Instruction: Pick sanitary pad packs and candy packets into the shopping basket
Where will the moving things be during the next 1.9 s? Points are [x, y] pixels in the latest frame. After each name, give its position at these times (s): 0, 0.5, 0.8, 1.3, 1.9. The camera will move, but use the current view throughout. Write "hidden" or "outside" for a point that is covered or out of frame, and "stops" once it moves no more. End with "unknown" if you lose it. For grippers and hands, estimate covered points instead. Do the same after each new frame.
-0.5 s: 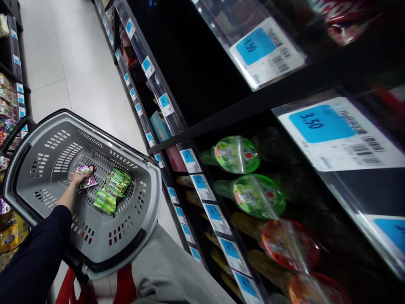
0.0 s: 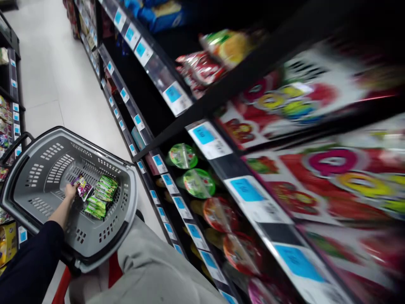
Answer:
bunch of purple candy packets: [82, 187] outside hidden hidden outside

